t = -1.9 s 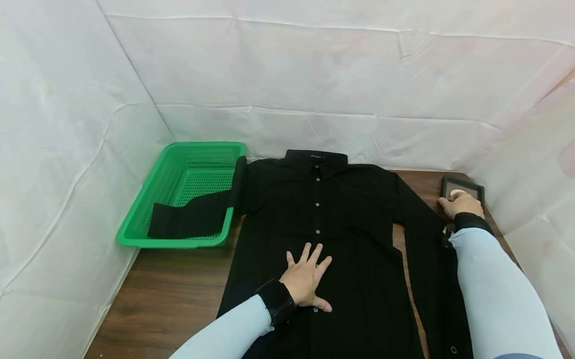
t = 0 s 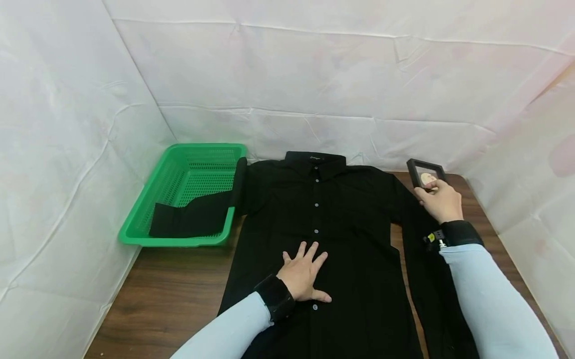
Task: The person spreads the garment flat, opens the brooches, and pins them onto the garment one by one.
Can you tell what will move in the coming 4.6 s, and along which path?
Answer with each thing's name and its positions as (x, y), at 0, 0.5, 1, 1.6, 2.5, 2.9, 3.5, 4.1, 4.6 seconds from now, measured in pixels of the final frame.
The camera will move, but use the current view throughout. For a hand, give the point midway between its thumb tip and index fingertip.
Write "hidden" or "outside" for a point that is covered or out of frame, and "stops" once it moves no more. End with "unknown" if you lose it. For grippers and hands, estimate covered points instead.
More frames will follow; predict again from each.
black square display case: (427, 176) (386, 174) (358, 182) (316, 229) (297, 240) (301, 243) (301, 246) (303, 247) (309, 240)
round cream brooch: (429, 181) (390, 177) (361, 187) (322, 233) (302, 241) (305, 244) (306, 248) (306, 249) (313, 241)
left hand: (327, 277) (306, 240) (300, 235) (297, 233) (291, 235) (292, 240) (294, 243) (294, 245) (299, 244)
right hand: (424, 187) (390, 192) (367, 215) (338, 260) (308, 263) (308, 268) (309, 271) (309, 272) (311, 268)

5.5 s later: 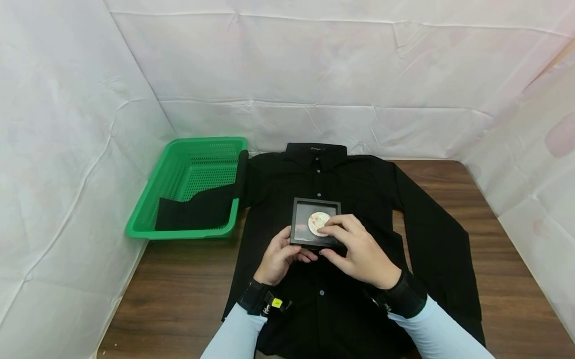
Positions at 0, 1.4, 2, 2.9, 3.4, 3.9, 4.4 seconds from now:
black square display case: (315, 222) (324, 229) (328, 231) (335, 229) (332, 224) (319, 215) (321, 218)
round cream brooch: (319, 223) (328, 232) (332, 233) (337, 240) (333, 234) (325, 222) (328, 225)
left hand: (303, 238) (309, 244) (312, 246) (314, 249) (313, 247) (308, 242) (309, 246)
right hand: (321, 243) (344, 227) (353, 206) (361, 200) (361, 196) (339, 221) (326, 229)

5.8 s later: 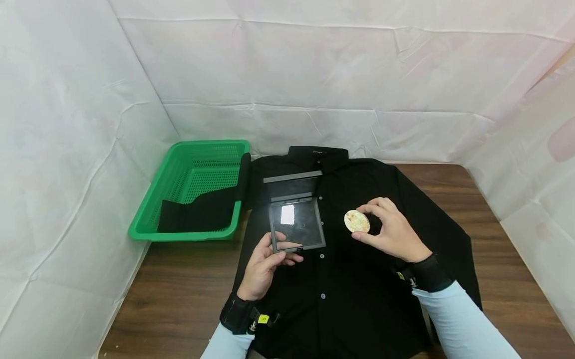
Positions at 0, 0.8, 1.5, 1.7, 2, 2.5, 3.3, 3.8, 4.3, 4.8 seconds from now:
black square display case: (295, 214) (296, 218) (297, 218) (298, 218) (299, 221) (305, 224) (302, 223) (305, 221) (304, 223) (303, 226)
round cream brooch: (357, 221) (338, 232) stops
right hand: (355, 226) (335, 233) (335, 230) (339, 220) (345, 193) (337, 181) (335, 207) (333, 226) (328, 244) (326, 249)

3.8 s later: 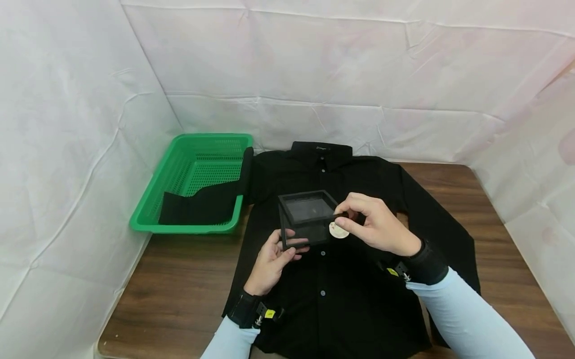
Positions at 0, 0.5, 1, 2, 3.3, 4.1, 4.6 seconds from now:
black square display case: (307, 217) (307, 219) (305, 223) (306, 222) (306, 234) (351, 203) (398, 182)
left hand: (294, 241) (295, 243) (296, 245) (297, 243) (305, 250) (320, 238) (316, 237)
right hand: (336, 223) (330, 241) (328, 246) (328, 237) (315, 260) (355, 225) (409, 201)

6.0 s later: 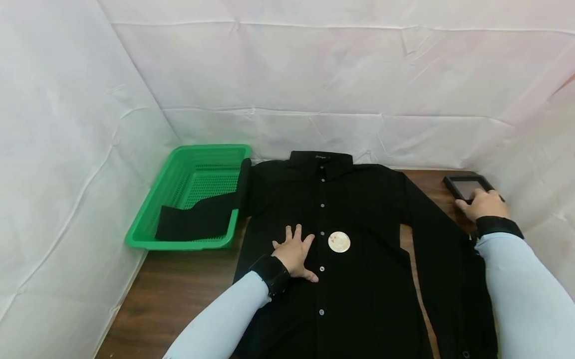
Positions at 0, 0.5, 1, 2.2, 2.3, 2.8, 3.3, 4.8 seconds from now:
left hand: (315, 259) (314, 259) (315, 259) (314, 258) (314, 259) (314, 259) (314, 259) (327, 245)
right hand: (469, 199) (460, 201) (461, 199) (351, 231) (348, 234) (348, 238) (346, 243) (342, 239)

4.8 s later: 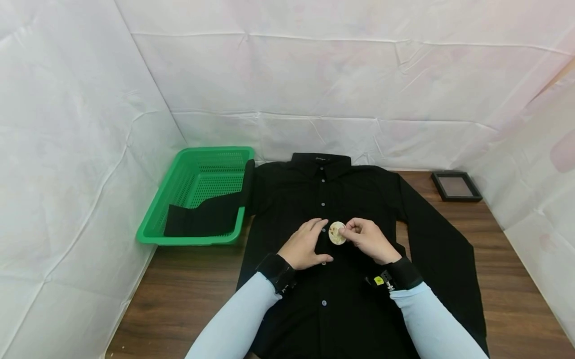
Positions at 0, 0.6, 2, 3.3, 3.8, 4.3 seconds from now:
left hand: (329, 240) (341, 235) (343, 242) stops

